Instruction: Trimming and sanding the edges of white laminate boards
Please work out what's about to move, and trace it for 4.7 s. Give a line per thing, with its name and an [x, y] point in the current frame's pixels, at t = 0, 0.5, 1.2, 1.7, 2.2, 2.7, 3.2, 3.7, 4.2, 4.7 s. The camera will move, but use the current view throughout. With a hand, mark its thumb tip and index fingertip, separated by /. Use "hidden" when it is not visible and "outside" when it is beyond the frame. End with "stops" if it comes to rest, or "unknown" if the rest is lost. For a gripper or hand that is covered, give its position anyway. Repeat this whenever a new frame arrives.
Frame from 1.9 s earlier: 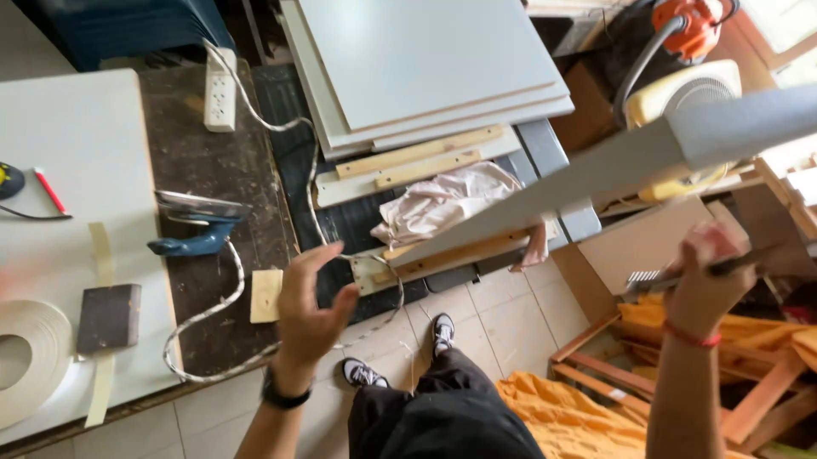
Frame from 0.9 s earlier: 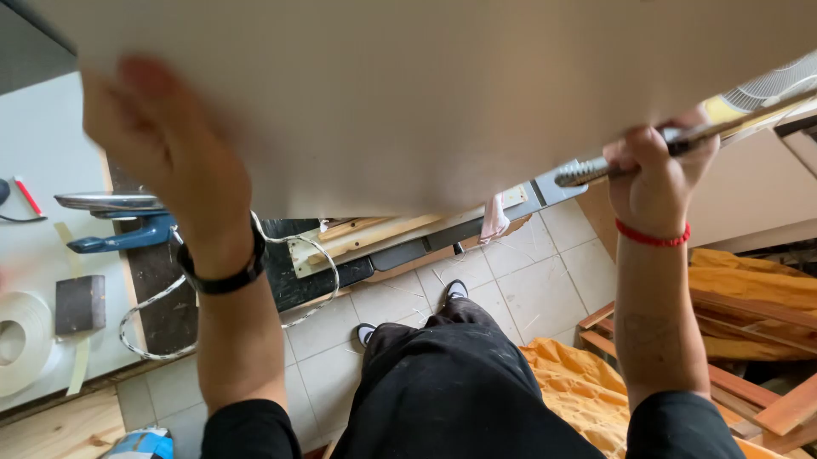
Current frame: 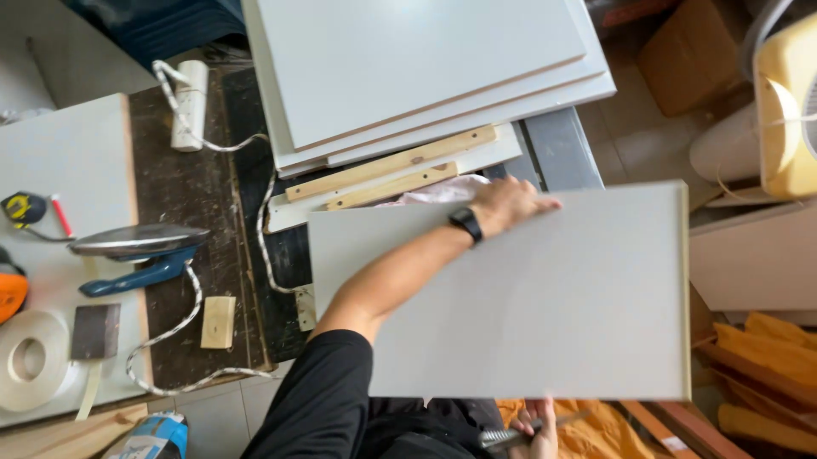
white laminate board: [511, 296] [458, 235] [476, 219] [497, 211] [508, 215] [522, 209] [518, 207] [519, 204] [515, 192] [510, 195]
silver utility knife: [543, 367] [497, 379] [512, 369] [660, 364] [684, 343] [692, 341] [694, 314] [683, 257] [653, 163] [665, 260]
left hand: [564, 201]/[522, 209] [510, 153]/[472, 164] [522, 174]/[513, 143] [544, 169]/[522, 138] [545, 187]/[531, 138] [556, 160]/[544, 137] [549, 159]/[536, 139] [553, 160]/[538, 139] [556, 154]/[543, 136] [557, 154]/[543, 136]

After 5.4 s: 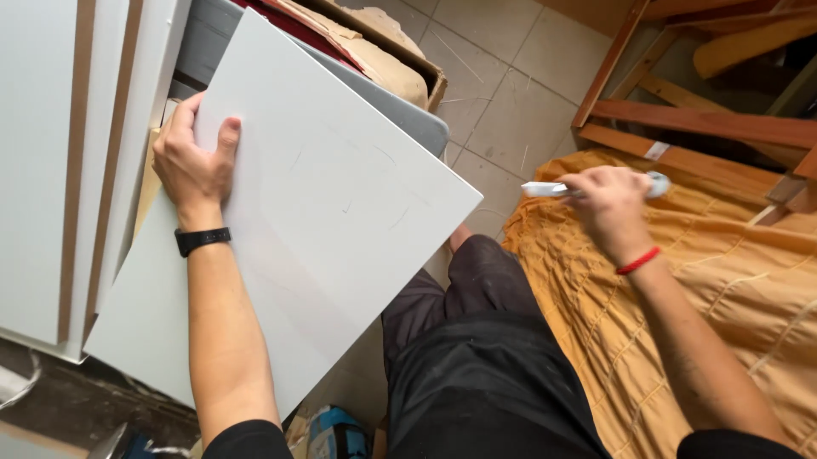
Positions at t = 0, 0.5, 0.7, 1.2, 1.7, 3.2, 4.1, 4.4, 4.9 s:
silver utility knife: [594, 187] [548, 204] [545, 190] [533, 174] [533, 170] [528, 161] [509, 147] [506, 142] [487, 131]
left hand: [235, 117]/[208, 96] [237, 121]/[213, 100] [242, 122]/[211, 105] [229, 102]/[195, 138] stops
right hand: [571, 191]/[564, 183] [523, 213]/[508, 209] [509, 201]/[508, 197] [494, 189]/[498, 194] [492, 192]/[497, 194] [491, 187]/[495, 186] [473, 172]/[477, 172] [466, 167]/[472, 166] [449, 156]/[452, 154]

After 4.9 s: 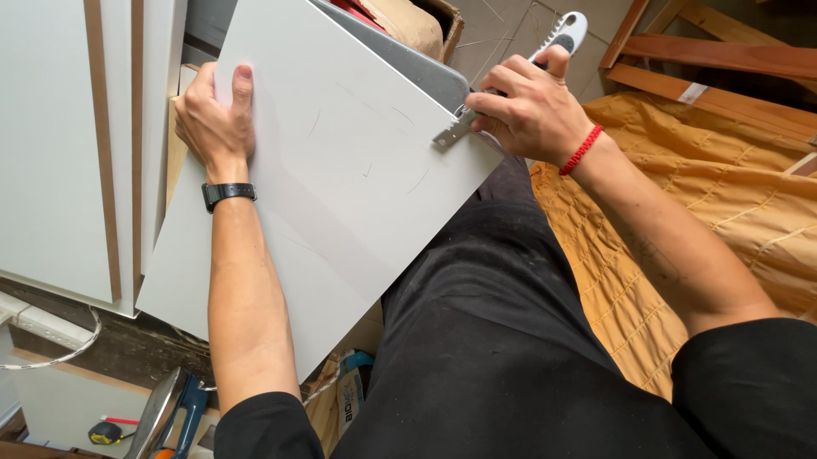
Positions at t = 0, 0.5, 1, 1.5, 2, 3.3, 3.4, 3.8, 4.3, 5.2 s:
silver utility knife: [511, 84] [502, 73] [476, 51] [433, 20] [420, 9] outside outside outside [436, 12] [595, 120]
left hand: [246, 67]/[215, 106] [246, 69]/[214, 108] [243, 69]/[219, 106] [239, 68]/[221, 103] [236, 66]/[218, 104] [228, 65]/[221, 85] [228, 67]/[221, 85] [227, 65]/[221, 87] [226, 64]/[216, 67] [527, 227]/[539, 180]
right hand: [471, 113]/[474, 111] [459, 105]/[464, 104] [437, 84]/[438, 80] [396, 57]/[397, 51] [383, 49]/[383, 41] outside outside outside unknown

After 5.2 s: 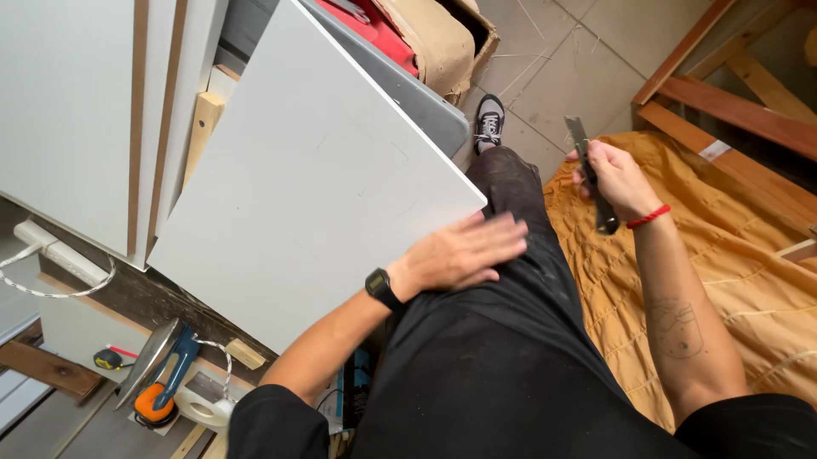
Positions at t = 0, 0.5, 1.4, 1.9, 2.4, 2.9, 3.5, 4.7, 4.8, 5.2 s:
white laminate board: [306, 185] [306, 185] [306, 204] [297, 212] [269, 260] [258, 228] [283, 199] [282, 179] [293, 171] [284, 185]
silver utility knife: [592, 176] [529, 216] [408, 108] [409, 97] [466, 30] outside [472, 52] [421, 105] [446, 111] [526, 180]
left hand: [501, 268]/[519, 230] [513, 224]/[473, 164] [217, 284]/[199, 285] [187, 304]/[199, 312] [125, 422]/[107, 382] [137, 348]/[119, 311] [187, 328]/[174, 307] [208, 253]/[173, 246] [219, 214]/[183, 199] [255, 83]/[221, 47]
right hand: [592, 144]/[572, 159] [513, 205]/[513, 218] [381, 114]/[388, 107] [378, 101]/[389, 91] outside [611, 1]/outside [431, 72]/[432, 60] [384, 108]/[385, 93] [407, 113]/[412, 99] [513, 184]/[509, 174]

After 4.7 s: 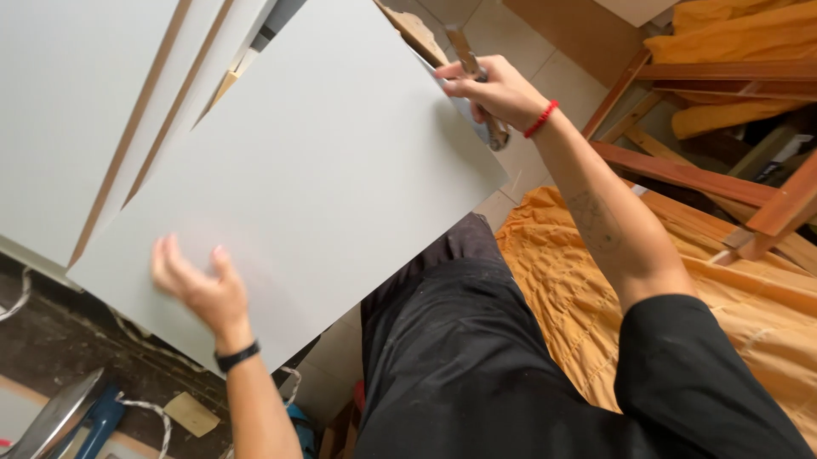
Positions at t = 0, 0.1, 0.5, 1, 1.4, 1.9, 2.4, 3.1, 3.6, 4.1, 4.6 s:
white laminate board: [294, 179] [297, 177] [308, 175] [330, 161] [333, 158] [333, 154] [335, 153] [331, 149] stops
silver utility knife: [477, 89] [498, 97] [560, 165] [567, 155] [560, 146] [557, 142] [538, 121] [526, 109] [522, 105] [507, 83] [514, 91]
left hand: [214, 245]/[168, 235] [239, 196]/[199, 176] [327, 47]/[286, 17] [338, 17]/[305, 22] stops
right hand: [446, 87]/[438, 81] [465, 94]/[461, 88] [546, 171]/[545, 160] [530, 168]/[533, 166] [524, 161]/[528, 161] [519, 159]/[524, 156] [504, 140]/[506, 139] [493, 127]/[496, 128] [488, 122]/[490, 122] [472, 101]/[476, 103] [476, 110]/[481, 110]

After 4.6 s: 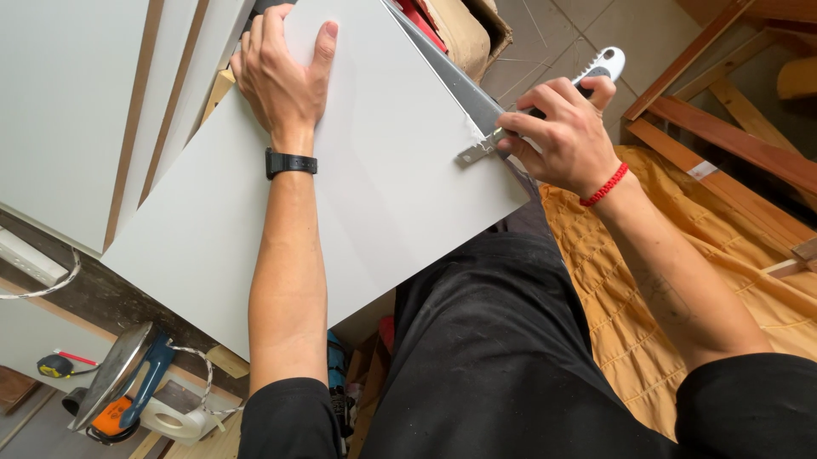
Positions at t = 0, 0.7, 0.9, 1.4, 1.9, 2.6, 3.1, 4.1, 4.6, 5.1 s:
white laminate board: [319, 172] [310, 173] [310, 172] [312, 172] [308, 172] [306, 172] stops
silver utility knife: [543, 108] [522, 78] [531, 92] [517, 66] [512, 58] [477, 17] outside outside outside hidden
right hand: [494, 130]/[501, 127] [475, 103]/[482, 100] [482, 114]/[489, 108] [468, 92]/[477, 86] [463, 80]/[470, 76] [425, 41]/[437, 40] [409, 22]/[423, 22] [396, 5]/[409, 4] outside unknown

